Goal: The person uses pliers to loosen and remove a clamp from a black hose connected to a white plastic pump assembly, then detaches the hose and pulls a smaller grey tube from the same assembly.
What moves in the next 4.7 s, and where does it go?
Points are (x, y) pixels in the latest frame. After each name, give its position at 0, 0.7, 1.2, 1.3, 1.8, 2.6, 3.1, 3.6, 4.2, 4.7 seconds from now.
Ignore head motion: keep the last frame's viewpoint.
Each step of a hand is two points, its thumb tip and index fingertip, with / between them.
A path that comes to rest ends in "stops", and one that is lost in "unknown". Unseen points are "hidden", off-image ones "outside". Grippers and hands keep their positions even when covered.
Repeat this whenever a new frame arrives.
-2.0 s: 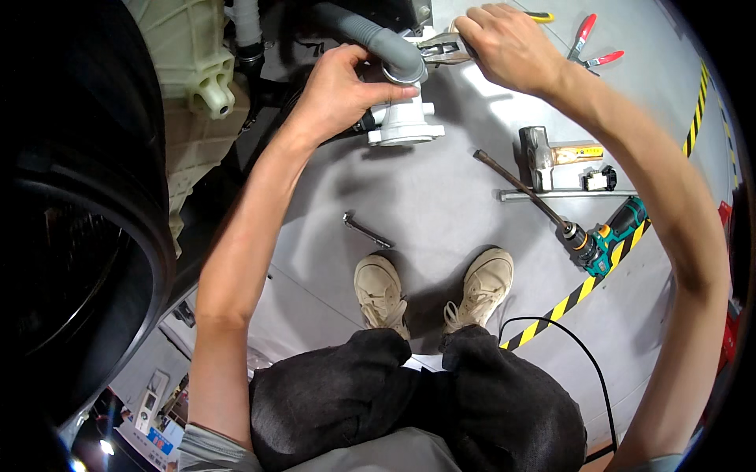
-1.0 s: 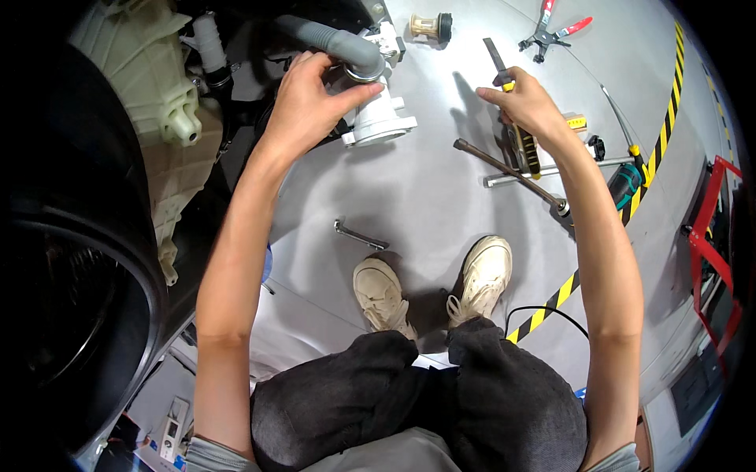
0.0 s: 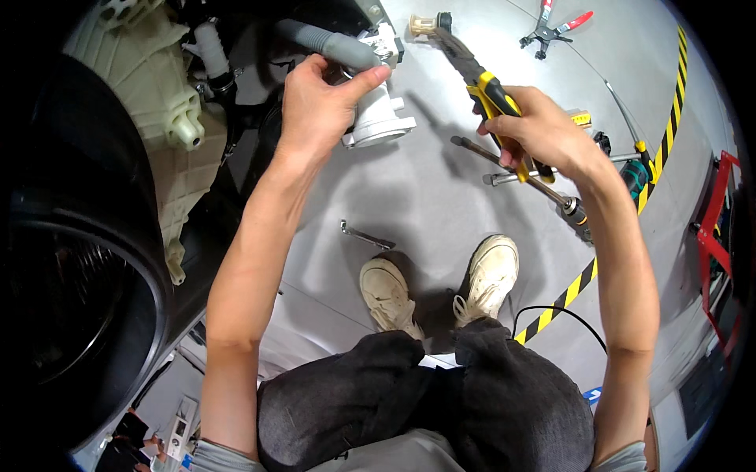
yellow and black handled pliers: (487, 87) (436, 17) (423, 18) (423, 16) (422, 24) (426, 36) (435, 45) (438, 42) (440, 36) (431, 45)
grey corrugated elbow hose: (332, 45) (325, 53) (329, 56) (330, 57) (323, 57) (324, 59) stops
metal wire hose clamp: (373, 74) (376, 72) (375, 77) (376, 77) (373, 73) (373, 82) (375, 83) (375, 93) stops
left hand: (387, 71)/(367, 64) (381, 81)/(361, 69) (383, 87)/(360, 60) (381, 87)/(356, 59) (383, 87)/(365, 63) (383, 92)/(368, 63) (376, 97)/(367, 56) (340, 86)/(360, 66) stops
right hand: (492, 126)/(491, 124) (475, 12)/outside (462, 7)/outside (457, 1)/outside (450, 23)/outside (446, 39)/(429, 22) (453, 47)/(437, 29) (461, 43)/(446, 24) (459, 31)/(444, 14) (444, 41)/(435, 23)

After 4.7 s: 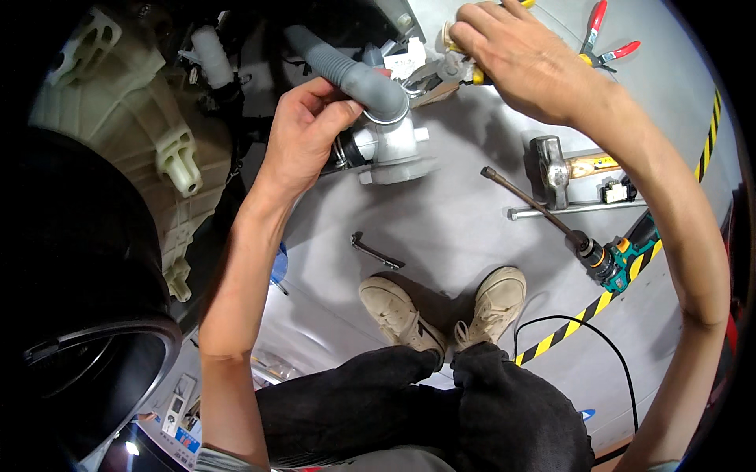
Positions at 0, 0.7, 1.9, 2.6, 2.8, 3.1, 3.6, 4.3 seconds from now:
yellow and black handled pliers: (467, 67) (480, 61) (471, 62) (465, 64) (465, 65) (470, 63) (477, 63) (485, 93)
left hand: (354, 106)/(377, 86) (350, 103)/(373, 87) (352, 99)/(375, 78) (351, 109)/(380, 86) (353, 102)/(378, 76) (351, 102)/(379, 79) (412, 124)/(379, 85) (403, 130)/(380, 95)
right hand: (483, 64)/(474, 41) (513, 76)/(488, 32) (497, 68)/(482, 42) (479, 74)/(473, 49) (476, 72)/(471, 49) (484, 63)/(483, 47) (490, 58)/(484, 43) (515, 84)/(508, 72)

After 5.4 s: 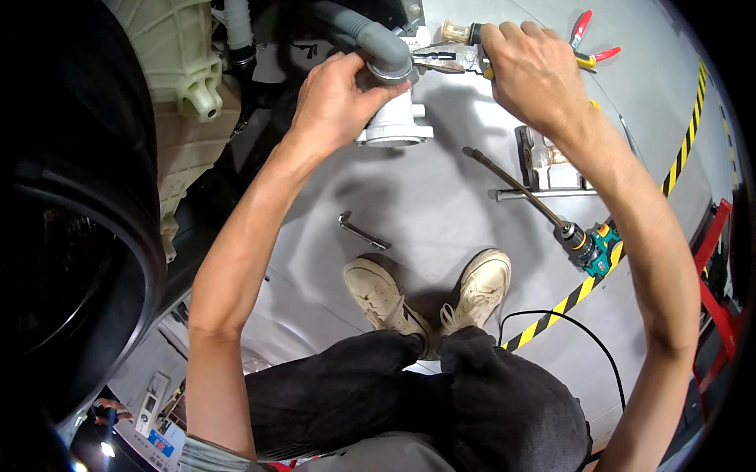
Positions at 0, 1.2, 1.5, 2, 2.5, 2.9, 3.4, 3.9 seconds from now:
yellow and black handled pliers: (477, 60) (465, 52) (460, 52) (458, 51) (478, 76) (465, 58) (461, 51) (435, 20)
white plastic pump assembly: (393, 112) (394, 114) (394, 113) (391, 115) (400, 113) (395, 116) (390, 111) (370, 84)
grey corrugated elbow hose: (366, 33) (358, 43) (357, 43) (352, 44) (366, 43) (360, 45) (355, 36) (338, 11)
metal wire hose clamp: (399, 77) (395, 88) (392, 88) (389, 87) (397, 86) (392, 89) (384, 75) (359, 43)
left hand: (401, 88)/(379, 73) (402, 94)/(388, 70) (401, 94)/(387, 71) (392, 94)/(376, 62) (400, 88)/(384, 69) (401, 94)/(375, 74) (396, 90)/(381, 65) (355, 59)/(350, 44)
right hand: (505, 57)/(501, 47) (486, 59)/(478, 38) (472, 52)/(467, 36) (464, 60)/(464, 38) (493, 83)/(491, 65) (478, 52)/(477, 37) (469, 59)/(475, 47) (477, 29)/(480, 33)

